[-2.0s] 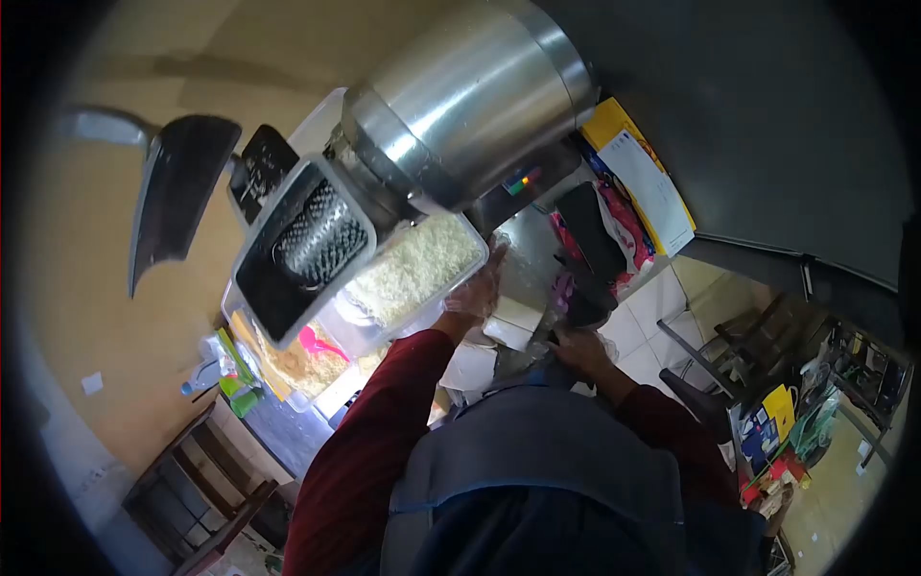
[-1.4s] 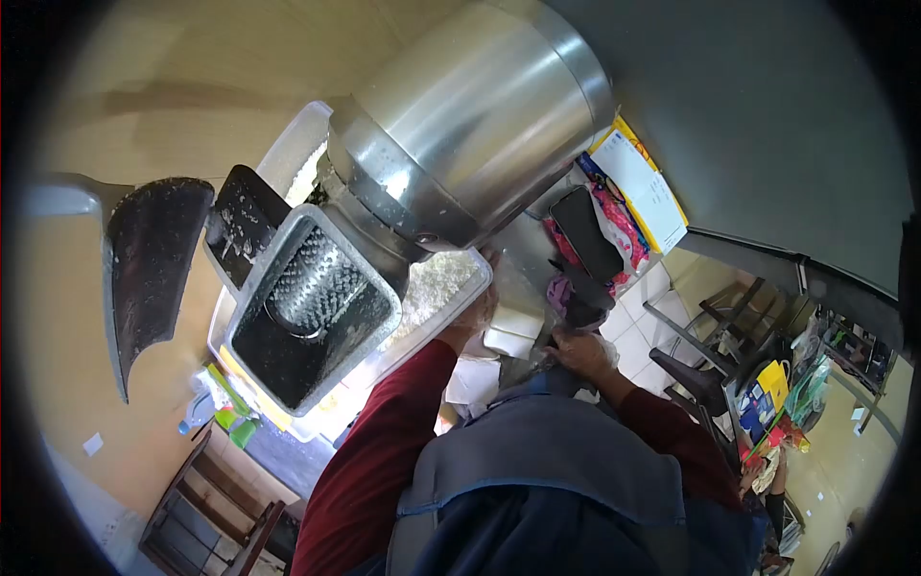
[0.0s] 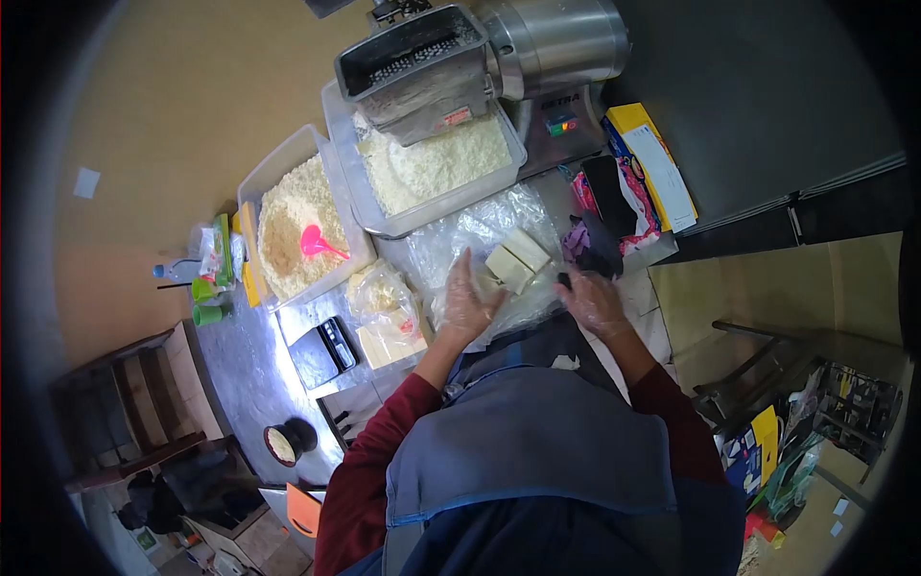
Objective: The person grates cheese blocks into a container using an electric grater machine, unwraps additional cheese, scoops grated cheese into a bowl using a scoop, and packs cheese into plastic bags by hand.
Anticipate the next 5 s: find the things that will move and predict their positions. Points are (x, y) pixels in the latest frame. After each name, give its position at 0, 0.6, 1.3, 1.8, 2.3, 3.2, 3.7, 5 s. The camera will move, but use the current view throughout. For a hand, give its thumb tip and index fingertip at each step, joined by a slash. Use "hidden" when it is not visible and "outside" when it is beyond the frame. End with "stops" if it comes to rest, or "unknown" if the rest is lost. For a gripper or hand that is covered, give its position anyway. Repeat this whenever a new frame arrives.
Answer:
white cheese block: (527, 251) (527, 251) (549, 224) (372, 22) (388, 71) hidden hidden hidden
white cheese block: (507, 269) (509, 261) (490, 257) (498, 258) stops
metal grater pusher lever: (328, 6) (328, 6) (328, 6) (328, 6) outside (403, 11) (405, 8) (398, 13)
black-handled knife: (561, 275) (537, 226) (537, 233) stops
left hand: (503, 291)/(462, 248) (523, 274)/(489, 218) (508, 268)/(464, 217) (496, 293)/(483, 242) (382, 300)/(370, 250) (238, 235)/(229, 214) (353, 300)/(353, 293) (362, 122)/(365, 119)
right hand: (557, 286)/(572, 275) (554, 265)/(568, 250) (565, 219)/(547, 203) (376, 43)/(357, 12) outside outside outside outside/(361, 4)

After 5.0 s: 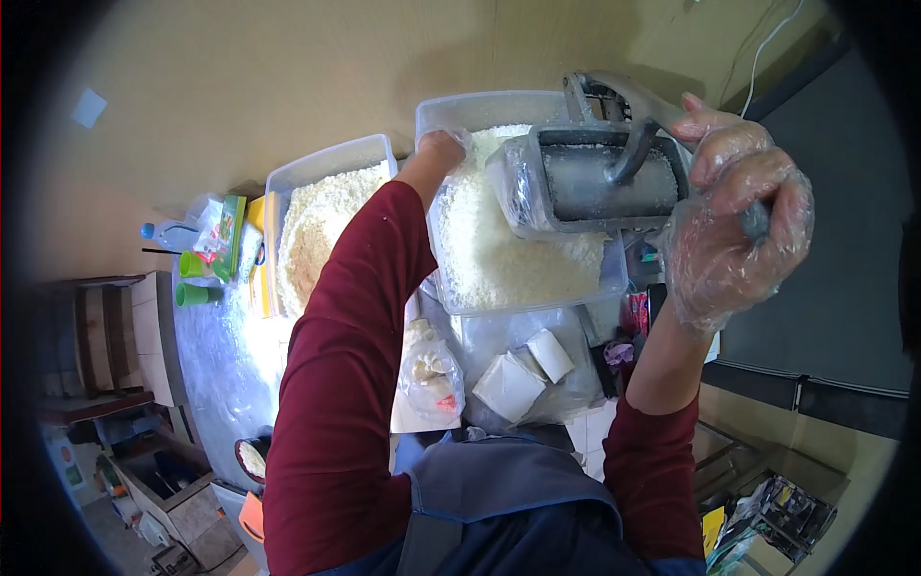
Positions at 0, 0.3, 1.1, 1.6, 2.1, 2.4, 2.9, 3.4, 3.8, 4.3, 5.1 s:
metal grater pusher lever: (643, 130) (642, 131) (653, 163) (677, 214) hidden hidden hidden hidden hidden hidden hidden
left hand: (447, 158)/(449, 153) (452, 160)/(452, 156) (449, 352)/(454, 338) (465, 366)/(449, 330) (822, 243)/(790, 215) (806, 240)/(784, 227) (801, 246)/(789, 224) (774, 243)/(774, 211) (782, 261)/(795, 233) (789, 253)/(777, 215) (776, 255)/(763, 213)
right hand: (782, 184)/(724, 199) (793, 202)/(720, 203) (786, 180)/(726, 172) (770, 231)/(714, 155) (772, 210)/(721, 133) (767, 209)/(715, 140) (757, 212)/(709, 154) (752, 212)/(704, 160) (743, 215)/(699, 168) (740, 219)/(700, 181) (715, 215)/(692, 176)

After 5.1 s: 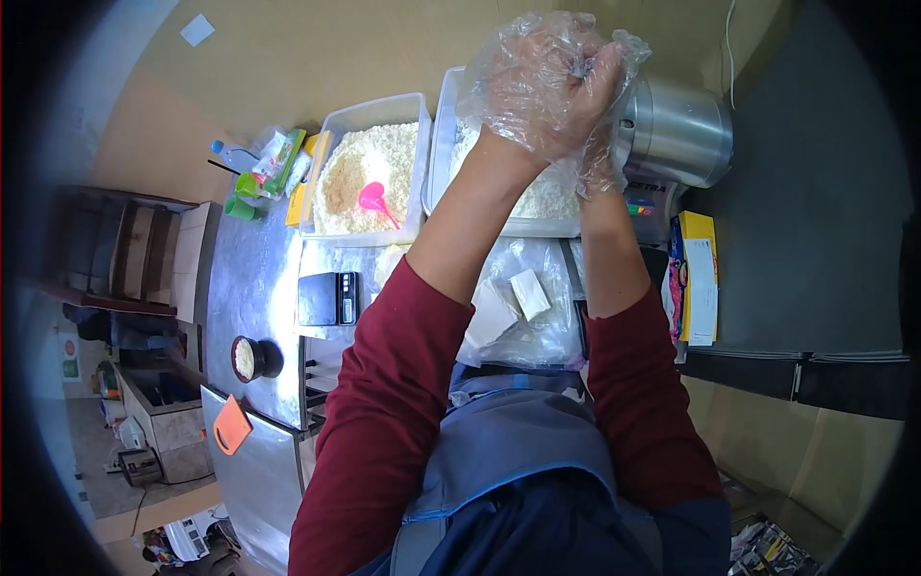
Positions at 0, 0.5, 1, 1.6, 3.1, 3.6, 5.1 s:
left hand: (616, 57)/(604, 41) (611, 62)/(599, 57) (610, 69)/(601, 67) (613, 81)/(603, 79) (606, 103)/(595, 107) (611, 113)/(591, 95) (437, 263)/(444, 235)

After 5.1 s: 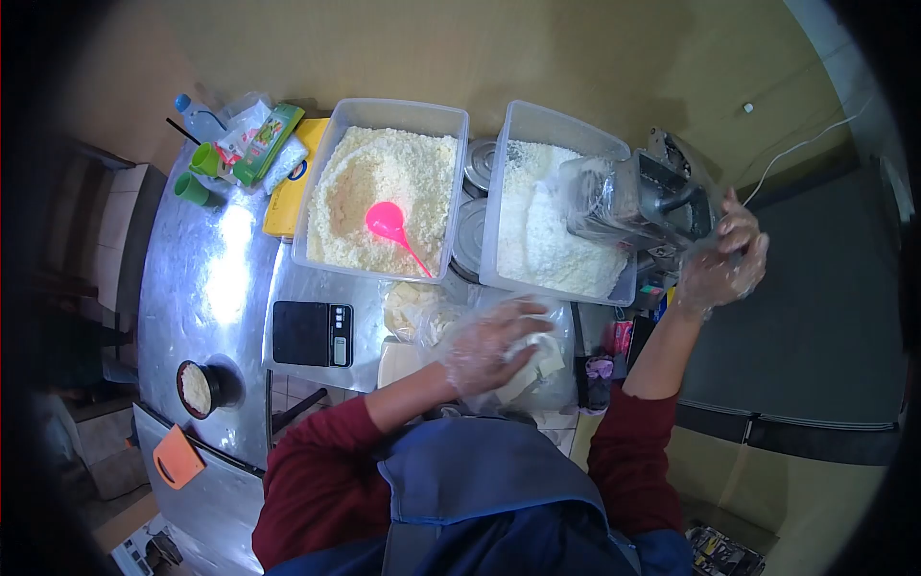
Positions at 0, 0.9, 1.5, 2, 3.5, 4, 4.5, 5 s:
metal grater pusher lever: (694, 187) (690, 187) (694, 188) (714, 167) (711, 98) stops
left hand: (534, 353)/(556, 332) (426, 296)/(431, 276) (371, 268)/(374, 248) (372, 267)/(376, 249) (423, 349)/(427, 326) (425, 356)/(441, 324) (406, 333)/(420, 297) (400, 329)/(413, 288)
right hand: (763, 235)/(727, 244) (729, 266)/(695, 274) (734, 264)/(699, 272) (804, 194)/(775, 197) (552, 135)/(560, 140) (518, 174)/(518, 166) (523, 167)/(524, 169) (535, 157)/(528, 150)

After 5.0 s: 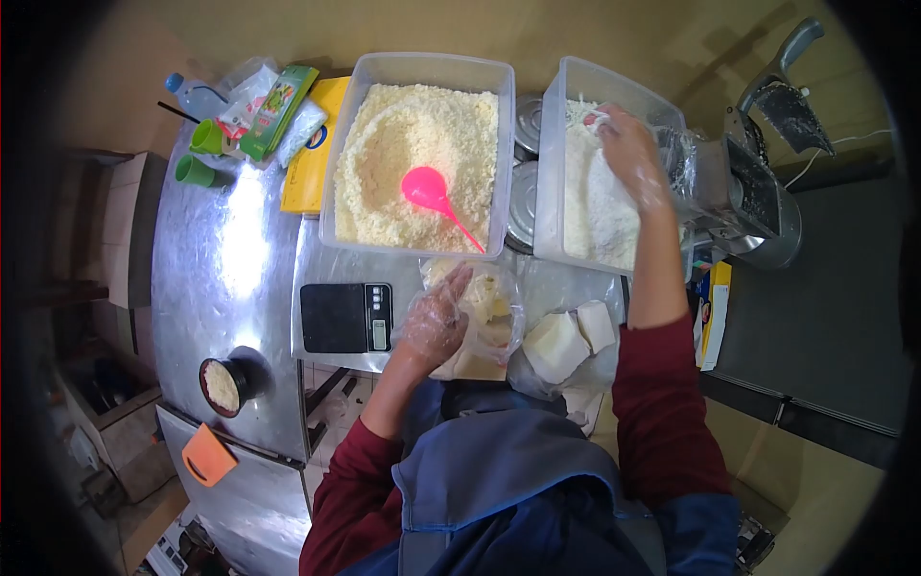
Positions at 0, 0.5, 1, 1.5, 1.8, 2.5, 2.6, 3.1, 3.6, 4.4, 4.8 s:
white cheese block: (596, 325) (596, 325) (596, 325) (596, 325) (596, 325) (596, 325) (596, 325) (596, 325) (594, 321) (794, 224) (751, 209)
pink plastic scoop: (433, 196) (433, 196) (427, 192) (552, 201) (689, 250) (680, 242) (674, 234) (640, 229) (645, 238) stops
left hand: (455, 315)/(468, 269) (453, 313)/(466, 269) (453, 335)/(466, 293) (455, 324)/(465, 285) (463, 312)/(475, 274) (460, 328)/(467, 292) (461, 329)/(469, 293) (470, 340)/(478, 306) (504, 343)/(513, 306) (471, 357)/(470, 321) (456, 367)/(451, 330)
right hand: (606, 125)/(596, 115) (498, 296)/(485, 286) (450, 211)/(450, 190) (591, 265)/(588, 206) (688, 289)/(695, 273) (678, 278)/(684, 277) (672, 261)/(675, 264) (663, 261)/(664, 239) (589, 338)/(602, 297) (794, 227)/(783, 160) (757, 216)/(743, 200)

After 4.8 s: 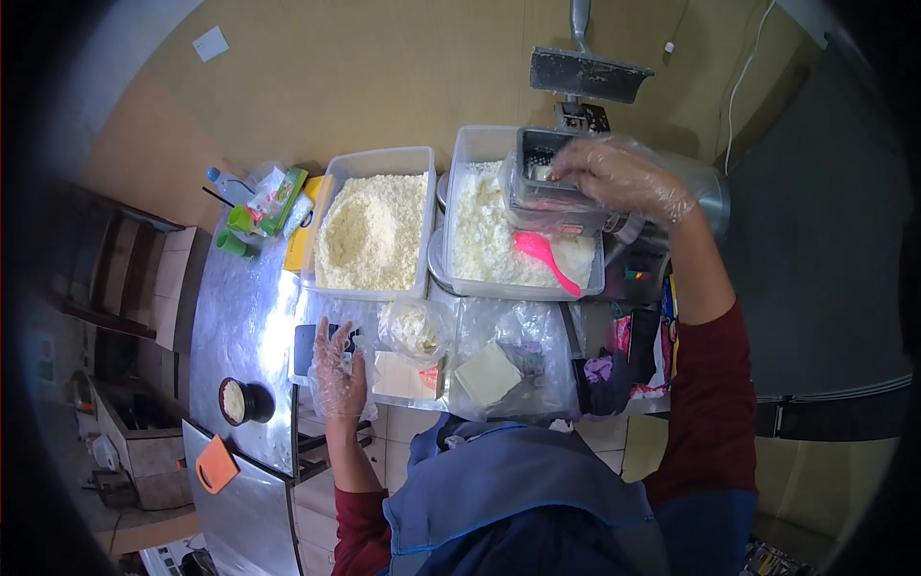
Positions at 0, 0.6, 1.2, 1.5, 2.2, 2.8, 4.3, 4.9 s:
white cheese block: (544, 173) (586, 180) hidden hidden hidden hidden hidden hidden
metal grater pusher lever: (583, 52) (584, 71) hidden hidden hidden hidden hidden hidden
left hand: (353, 355)/(345, 324) (419, 279)/(410, 218) (668, 117)/(647, 99) (659, 117)/(636, 105) (658, 128)/(635, 121) (654, 141)/(635, 128) (648, 166)/(633, 151) (643, 174)/(631, 162)
right hand: (576, 179)/(562, 173) (566, 23)/outside (629, 95)/(603, 83) (608, 104)/(591, 93) (625, 124)/(600, 112) (603, 131)/(585, 120) (569, 161)/(587, 137) (562, 166)/(576, 144)

